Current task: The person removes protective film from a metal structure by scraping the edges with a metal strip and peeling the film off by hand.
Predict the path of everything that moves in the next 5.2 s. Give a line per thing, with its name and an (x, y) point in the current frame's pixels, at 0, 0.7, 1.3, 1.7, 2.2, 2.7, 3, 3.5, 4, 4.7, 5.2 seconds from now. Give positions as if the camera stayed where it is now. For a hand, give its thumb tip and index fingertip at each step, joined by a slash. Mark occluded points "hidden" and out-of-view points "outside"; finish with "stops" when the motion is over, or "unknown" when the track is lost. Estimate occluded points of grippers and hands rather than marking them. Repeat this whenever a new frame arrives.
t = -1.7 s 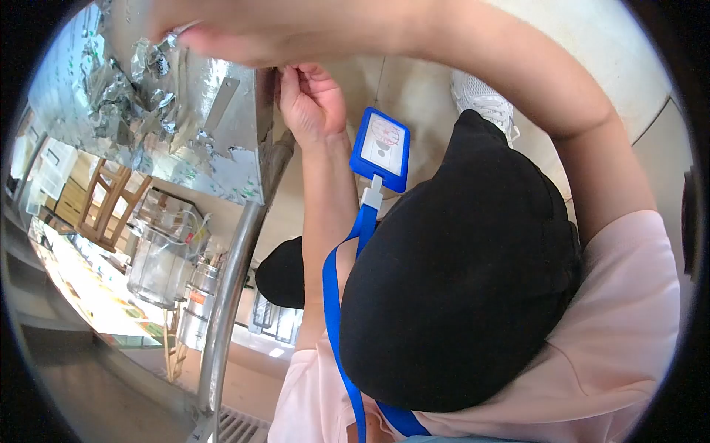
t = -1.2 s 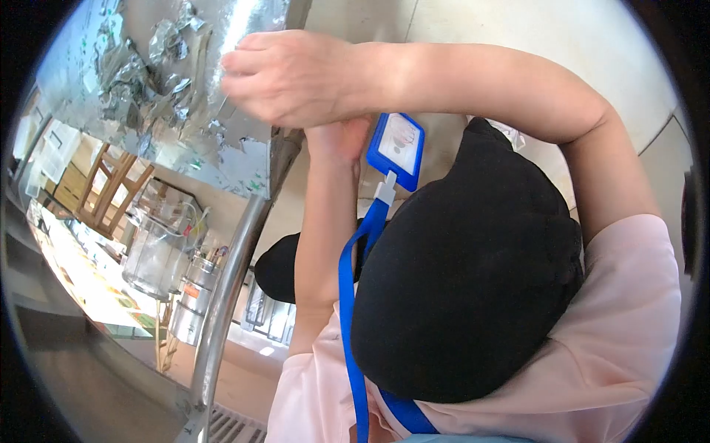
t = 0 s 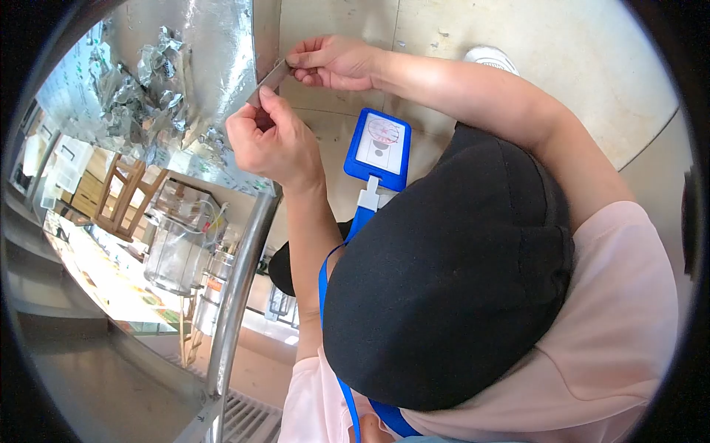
flat metal strip: (270, 83) (272, 83) (274, 83) (284, 86) (280, 84) (283, 91) (269, 91) (256, 88) (260, 86) (207, 131) (193, 202)
left hand: (268, 89)/(267, 107) (264, 91)/(269, 117) (266, 113)/(274, 129) (285, 109)/(294, 106) (282, 103)/(290, 97) (276, 115)/(290, 112) (258, 122)/(274, 124) (248, 118)/(257, 120) (251, 121)/(267, 118) (210, 163)/(224, 159) (202, 226)/(214, 222)
right hand: (293, 59)/(290, 63) (288, 60)/(287, 63) (287, 56)/(286, 61) (286, 56)/(288, 55) (287, 50)/(285, 51) (293, 55)/(293, 53) (293, 54)/(292, 51) (276, 46)/(276, 53) (265, 50)/(271, 53) (256, 60)/(277, 61) (199, 73)/(212, 82)

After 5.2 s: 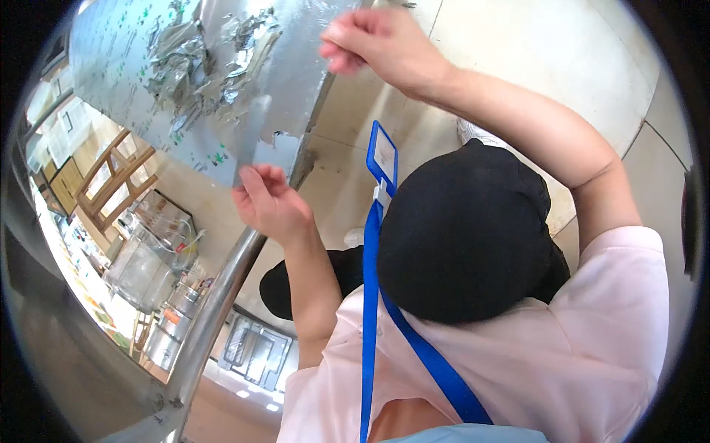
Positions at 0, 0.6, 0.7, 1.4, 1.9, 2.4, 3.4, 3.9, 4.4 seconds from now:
flat metal strip: (251, 138) (268, 350) (261, 361) (183, 322) (209, 244) (189, 168) (128, 202) (187, 166) (187, 166)
left hand: (240, 173)/(252, 174) (267, 351)/(262, 354) (261, 357)/(257, 361) (189, 317)/(188, 314) (207, 238)/(210, 233) (184, 163)/(192, 157) (125, 191)/(135, 190) (158, 153)/(128, 140) (206, 110)/(212, 99)
right hand: (330, 32)/(326, 46) (323, 72)/(319, 78) (317, 75)/(316, 81) (174, 131)/(171, 116) (255, 171)/(234, 160) (265, 183)/(229, 160) (259, 191)/(232, 167) (223, 155)/(236, 133) (183, 374)/(182, 351)

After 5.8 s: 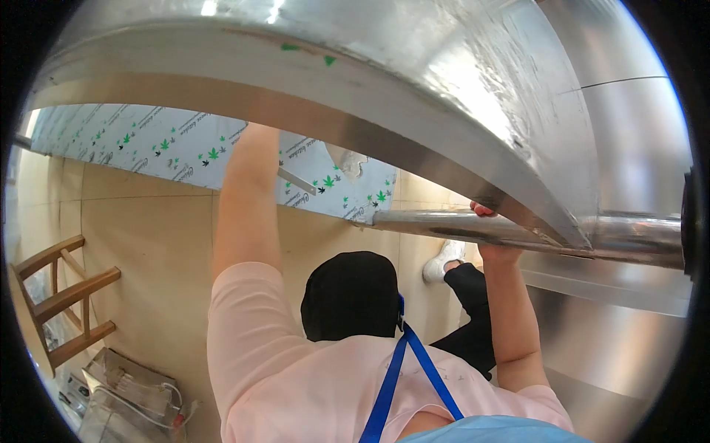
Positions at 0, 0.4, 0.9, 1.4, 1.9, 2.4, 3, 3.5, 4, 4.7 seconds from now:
pile of crumpled film scraps: hidden hidden hidden hidden (181, 115) (177, 110) (174, 131) (168, 133) (198, 141) (205, 153)
left hand: (272, 89)/(271, 87) (314, 108)/(312, 105) (298, 112)/(295, 109) (259, 110)/(258, 107) (178, 107)/(174, 103) (199, 105)/(196, 110) (208, 129)/(201, 134) (196, 140)/(196, 128) (197, 143)/(196, 127) (187, 144)/(183, 132)
right hand: (532, 219)/(507, 198) (533, 226)/(509, 197) (533, 221)/(515, 205) (532, 219)/(513, 203) (377, 265)/(378, 265) (347, 146)/(354, 142) (279, 75)/(291, 74) (303, 84)/(309, 81) (292, 76)/(293, 79) (359, 170)/(364, 168)

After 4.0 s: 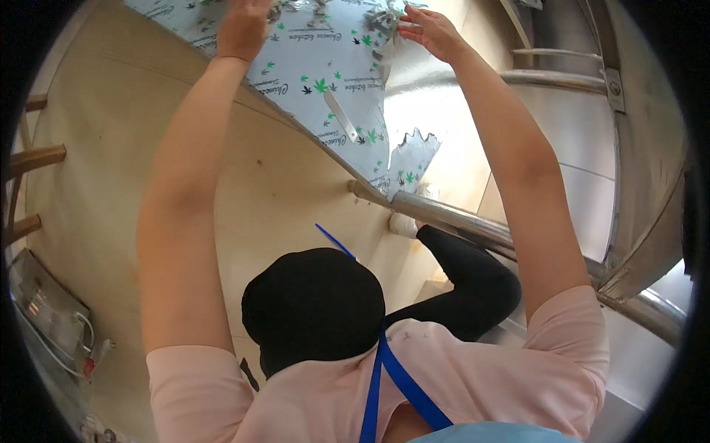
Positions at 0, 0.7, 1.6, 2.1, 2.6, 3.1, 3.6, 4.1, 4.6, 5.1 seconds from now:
pile of crumpled film scraps: (264, 9) (259, 27) (226, 6) (231, 12) (238, 9) stops
left hand: (260, 11)/outside (246, 6)/outside (215, 2)/outside (218, 5)/outside (219, 1)/outside (216, 2)/outside (220, 1)/outside outside outside outside/(213, 4)
right hand: (404, 13)/(399, 17) (407, 141)/(412, 141) (401, 146)/(409, 148) (398, 145)/(405, 149) (408, 146)/(413, 148) (414, 145)/(415, 148) (413, 140)/(419, 141) (410, 141)/(413, 146) (407, 144)/(409, 146) (413, 150)/(413, 151)

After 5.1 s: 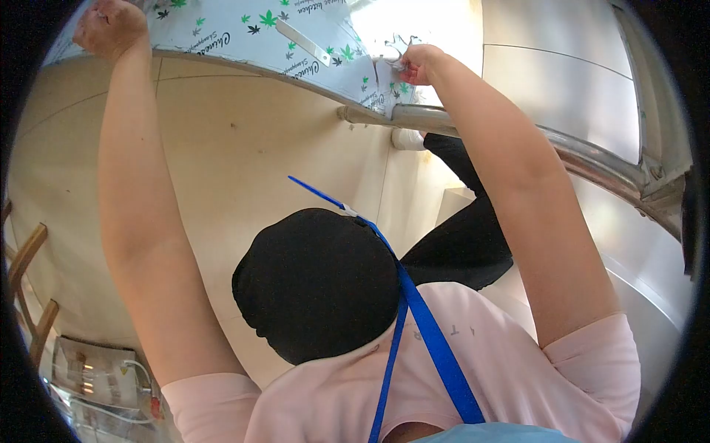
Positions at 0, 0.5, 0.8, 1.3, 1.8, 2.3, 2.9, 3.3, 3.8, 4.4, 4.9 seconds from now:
leaf-printed protective film piece: (399, 72) (395, 76) (408, 62) (415, 69) (406, 74) (420, 62) (417, 61) (413, 67) stops
right hand: (398, 58)/(398, 59) (397, 59)/(396, 51) (388, 98)/(388, 92) (435, 75)/(430, 58) (408, 63)/(402, 59) (422, 75)/(421, 70) (427, 78)/(420, 76) (403, 55)/(406, 48) stops

